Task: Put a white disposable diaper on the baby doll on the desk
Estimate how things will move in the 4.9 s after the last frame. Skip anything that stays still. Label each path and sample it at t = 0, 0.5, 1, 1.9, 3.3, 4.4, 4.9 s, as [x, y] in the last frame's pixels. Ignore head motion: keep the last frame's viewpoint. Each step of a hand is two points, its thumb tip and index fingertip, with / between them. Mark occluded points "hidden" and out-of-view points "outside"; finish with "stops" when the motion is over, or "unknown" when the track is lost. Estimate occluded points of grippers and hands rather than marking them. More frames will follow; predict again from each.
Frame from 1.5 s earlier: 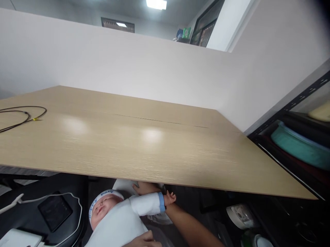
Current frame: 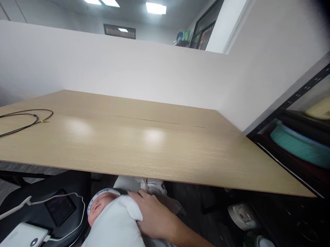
baby doll in white outfit: [116, 230] [104, 222] [157, 157] [153, 124] [152, 117] stops
right hand: [135, 223]/[125, 193] [140, 225]/[133, 182] [191, 147]/[186, 137] [170, 121]/[169, 114] [179, 127]/[181, 121] [161, 197]/[161, 200] unknown

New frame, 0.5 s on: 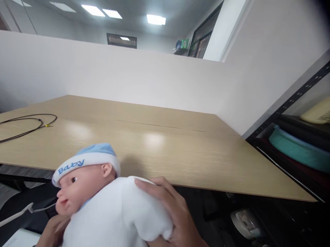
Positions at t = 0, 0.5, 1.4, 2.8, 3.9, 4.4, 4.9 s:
baby doll in white outfit: [111, 220] [157, 160] [154, 129] [152, 121] stops
white disposable diaper: hidden hidden hidden hidden [157, 200] [154, 191] [151, 181]
right hand: [142, 226]/[136, 183] [190, 151]/[185, 141] [170, 125]/[169, 119] [179, 131]/[181, 126] [161, 201]/[161, 205] unknown

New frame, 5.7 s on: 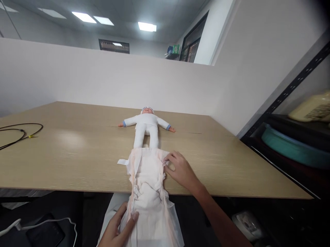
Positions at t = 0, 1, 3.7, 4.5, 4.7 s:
baby doll in white outfit: [147, 126] [147, 126] [148, 118] [147, 122] [146, 124]
white disposable diaper: [148, 196] [147, 198] [144, 141] stops
left hand: [135, 210]/[138, 201] [119, 203]/[121, 193] [150, 117]/[157, 113] [145, 136]/[152, 129] [127, 143]/[139, 140]
right hand: [168, 165]/[164, 163] [134, 189]/[136, 166] [154, 135]/[150, 134] [159, 135]/[155, 125] [164, 140]/[158, 138]

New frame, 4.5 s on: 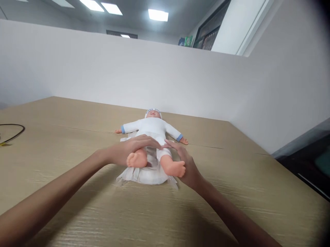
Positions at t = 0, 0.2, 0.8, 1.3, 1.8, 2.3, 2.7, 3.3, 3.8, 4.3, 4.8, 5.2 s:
white disposable diaper: [150, 165] [150, 165] [150, 165] [149, 160] [152, 139] [153, 137] [150, 140] [150, 145] stops
left hand: [149, 163]/[161, 151] [123, 166]/[139, 164] [121, 170]/[141, 170] [137, 169]/[139, 168] [148, 122]/[148, 127] [151, 120]/[149, 127] [147, 123]/[144, 130] [166, 133]/[165, 132] [167, 143]/[166, 135] [168, 142]/[167, 129] stops
right hand: [170, 158]/[165, 143] [177, 165]/[168, 162] [177, 164]/[166, 166] [164, 167]/[163, 168] [165, 128]/[163, 131] [163, 124]/[160, 128] [167, 131]/[167, 134] [170, 148]/[174, 148] [174, 141]/[180, 145] [162, 130]/[166, 137] stops

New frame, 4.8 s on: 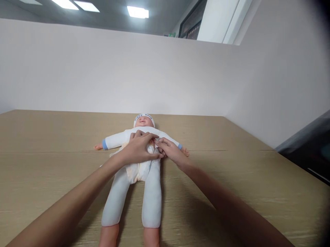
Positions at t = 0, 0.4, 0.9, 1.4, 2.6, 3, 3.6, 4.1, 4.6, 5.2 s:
left hand: [162, 154]/[159, 138] [161, 156]/[160, 138] [160, 158]/[159, 139] [157, 142]/[158, 140] [111, 161]/[106, 161] [109, 151]/[101, 163] [128, 137]/[120, 149] [131, 134]/[130, 140] [126, 141]/[125, 147] [123, 139]/[122, 138]
right hand: [154, 140]/[159, 146] [155, 140]/[159, 147] [157, 139]/[159, 146] [161, 147]/[157, 148] [134, 147]/[125, 142] [120, 152]/[120, 157] [118, 156]/[115, 132] [128, 139]/[125, 131] [135, 140]/[127, 136] [139, 135]/[130, 136]

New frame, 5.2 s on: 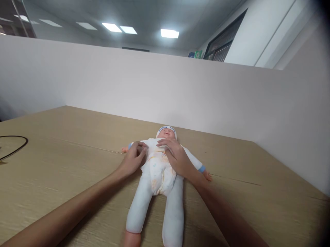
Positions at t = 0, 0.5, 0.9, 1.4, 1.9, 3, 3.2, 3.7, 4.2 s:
left hand: [149, 148]/[147, 148] [153, 196]/[150, 190] [159, 188]/[151, 189] [155, 187]/[153, 182] [159, 185]/[156, 177] [159, 194]/[156, 182] [161, 192]/[160, 183] [158, 178]/[160, 174] [161, 178]/[159, 186]
right hand: [166, 149]/[157, 148] [174, 219]/[168, 216] [170, 193]/[171, 198] [167, 193]/[167, 190] [168, 196]/[167, 194] [173, 194]/[177, 192] [169, 192]/[172, 196] [170, 181]/[166, 186] [166, 183]/[163, 185]

